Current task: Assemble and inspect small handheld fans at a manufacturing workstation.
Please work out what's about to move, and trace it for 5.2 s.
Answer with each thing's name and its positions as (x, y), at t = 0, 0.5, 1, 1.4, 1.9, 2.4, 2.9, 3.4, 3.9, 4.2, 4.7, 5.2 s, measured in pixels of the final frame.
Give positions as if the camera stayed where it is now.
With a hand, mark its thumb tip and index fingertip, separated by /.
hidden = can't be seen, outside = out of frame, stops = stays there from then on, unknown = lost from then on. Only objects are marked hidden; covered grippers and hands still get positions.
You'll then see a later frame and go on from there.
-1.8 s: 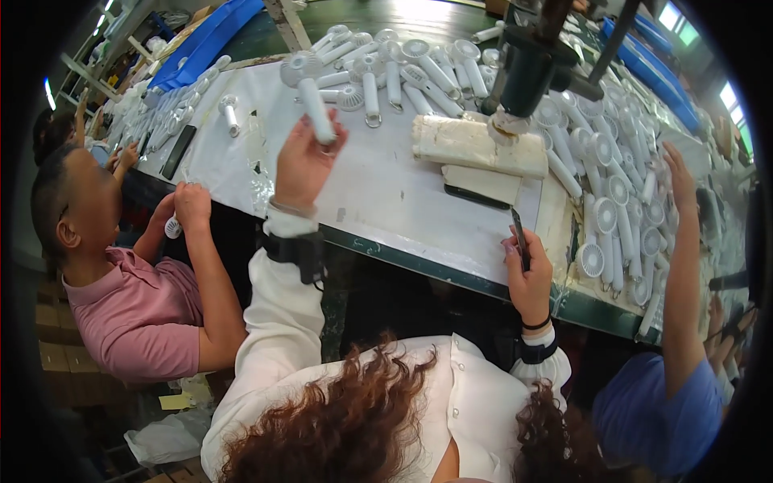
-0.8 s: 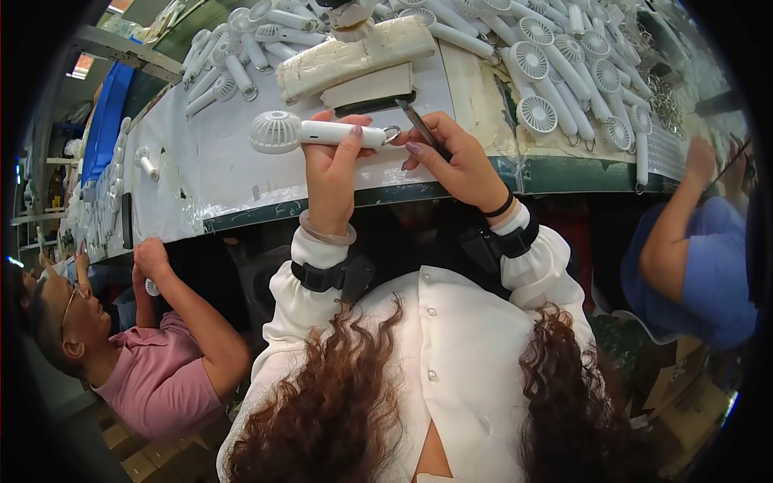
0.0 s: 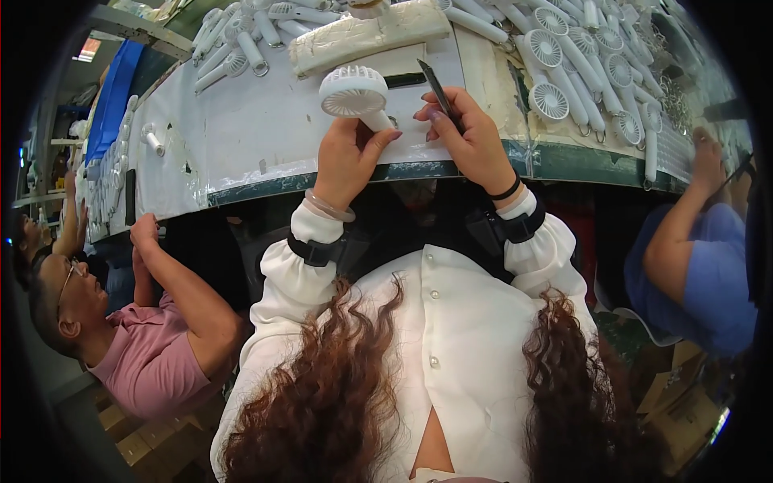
white handheld fan with metal ring: (362, 103) (357, 111) (358, 85) (363, 104) (361, 160) (389, 193) (402, 185) (397, 180) (378, 177) (372, 182) stops
slim dark utility knife: (440, 94) (436, 96) (438, 96) (439, 96) (435, 97) (419, 93) (420, 95) (418, 95) (420, 123) (412, 138) (404, 140) (402, 141)
left hand: (394, 132)/(374, 117) (388, 129)/(380, 118) (385, 93)/(383, 109) (398, 119)/(391, 121) (398, 153)/(385, 131) (420, 178)/(411, 157) (388, 172)/(410, 160) (407, 176)/(392, 131) (386, 170)/(372, 133) (378, 175)/(369, 134) (380, 178)/(369, 138) (378, 179)/(368, 140)
right hand: (432, 115)/(426, 101) (427, 119)/(422, 100) (428, 119)/(423, 100) (429, 121)/(424, 101) (428, 122)/(423, 102) (410, 116)/(407, 108) (412, 113)/(408, 100) (409, 114)/(405, 104) (439, 139)/(421, 112) (440, 154)/(414, 128) (439, 161)/(410, 133) (440, 163)/(409, 135)

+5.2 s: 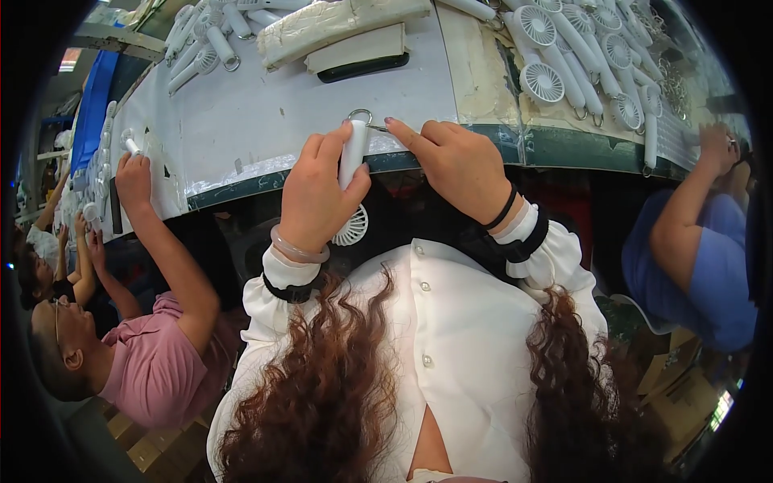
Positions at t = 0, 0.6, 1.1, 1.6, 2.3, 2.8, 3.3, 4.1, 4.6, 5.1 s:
slim dark utility knife: (384, 129) (385, 129) (383, 123) (380, 126) (377, 129) (409, 123) (402, 116) (384, 111) (410, 109) (396, 115)

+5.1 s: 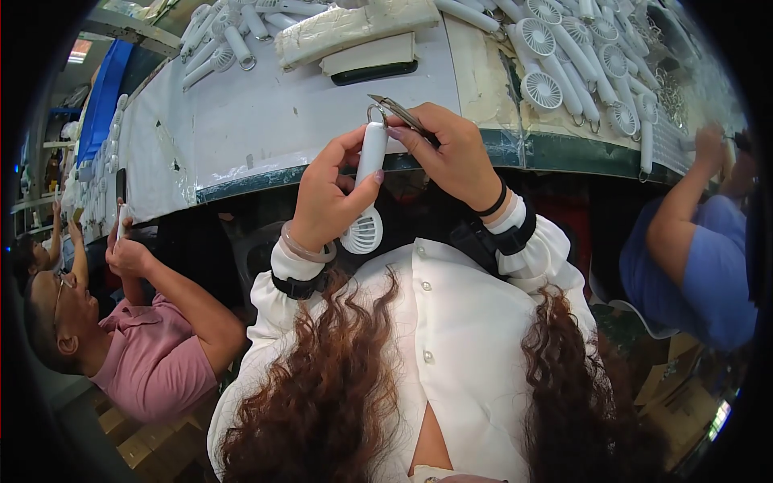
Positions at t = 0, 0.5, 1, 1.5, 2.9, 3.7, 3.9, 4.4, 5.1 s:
white handheld fan with metal ring: (367, 180) (358, 176) (354, 170) (351, 173) (357, 178) (357, 192) (337, 174) (318, 131) (347, 86)
slim dark utility knife: (405, 117) (411, 117) (407, 135) (403, 138) (408, 136) (409, 117) (416, 107) (396, 103) (424, 82)
left hand: (377, 176)/(368, 130) (369, 175)/(357, 128) (367, 171)/(350, 123) (363, 172)/(350, 127) (369, 175)/(353, 128) (354, 161)/(376, 131) (329, 153)/(370, 126) (338, 134)/(353, 119) (381, 110)/(350, 113)
right hand: (401, 131)/(394, 119) (418, 133)/(413, 120) (421, 144)/(416, 132) (421, 149)/(415, 135) (418, 145)/(408, 129) (406, 132)/(397, 117) (407, 126)/(400, 114) (396, 120)/(391, 94) (416, 104)/(408, 75)

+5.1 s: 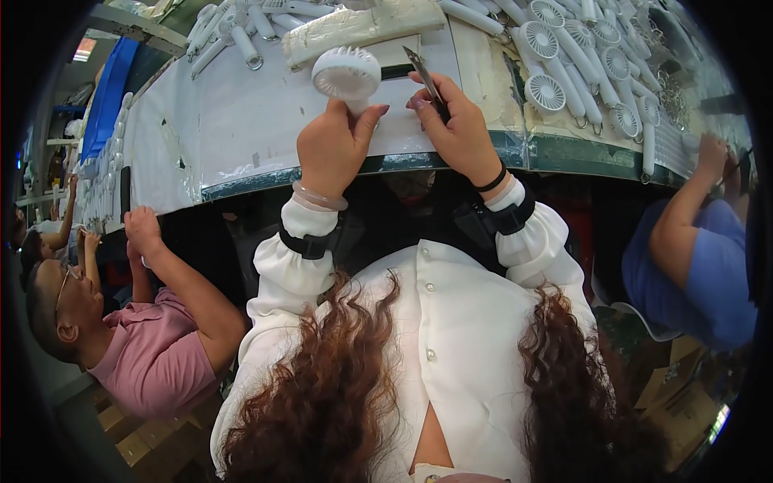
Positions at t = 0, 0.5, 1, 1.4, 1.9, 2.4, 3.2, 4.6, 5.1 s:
white handheld fan with metal ring: (351, 87) (337, 110) (329, 73) (351, 85) (341, 101) (334, 100) (350, 89) (393, 182) (372, 161)
left hand: (385, 111)/(355, 114) (373, 118)/(355, 118) (359, 77)/(343, 89) (386, 100)/(357, 103) (384, 111)/(368, 118) (381, 106)/(368, 114) (391, 103)/(365, 115) (395, 156)/(397, 123) (384, 166)/(382, 136)
right hand: (419, 105)/(412, 76) (418, 108)/(412, 79) (416, 108)/(412, 80) (418, 106)/(414, 79) (415, 108)/(413, 80) (416, 108)/(412, 80) (417, 107)/(412, 78) (413, 99)/(399, 100) (422, 90)/(411, 84)

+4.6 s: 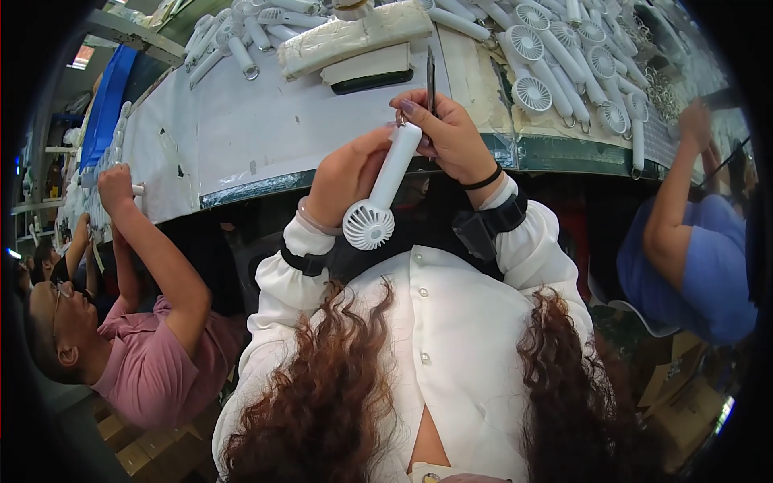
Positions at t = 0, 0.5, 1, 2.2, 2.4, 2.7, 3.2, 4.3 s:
white handheld fan with metal ring: (386, 186) (365, 166) (344, 178) (353, 182) (353, 182) (353, 182) (352, 182) hidden
slim dark utility knife: (431, 85) (420, 86) (394, 136) (393, 143) stops
left hand: (388, 160)/(389, 128) (377, 171)/(375, 142) (361, 176)/(347, 148) (364, 182)/(355, 146) (365, 184)/(353, 152) unknown
right hand: (404, 105)/(390, 106) (413, 96)/(402, 90) (422, 149)/(405, 130) (424, 160)/(392, 133) stops

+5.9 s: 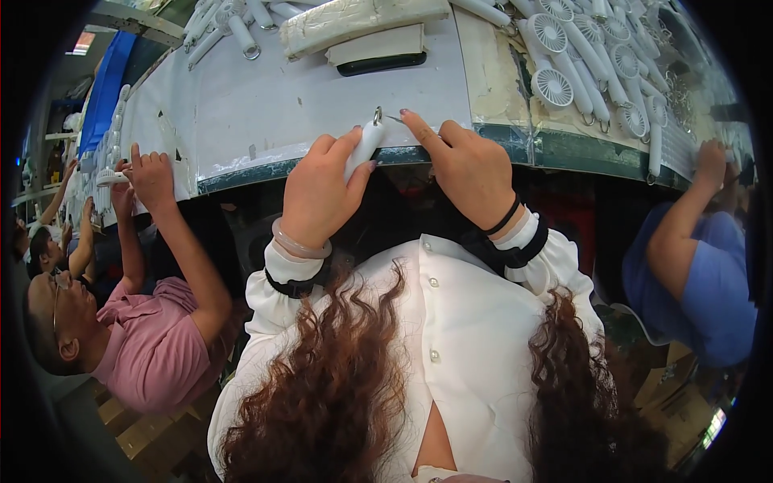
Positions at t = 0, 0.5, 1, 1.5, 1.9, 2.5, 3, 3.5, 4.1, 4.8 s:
slim dark utility knife: (400, 120) (394, 130) (393, 130) (392, 131) (391, 131) (421, 141) (401, 131) stops

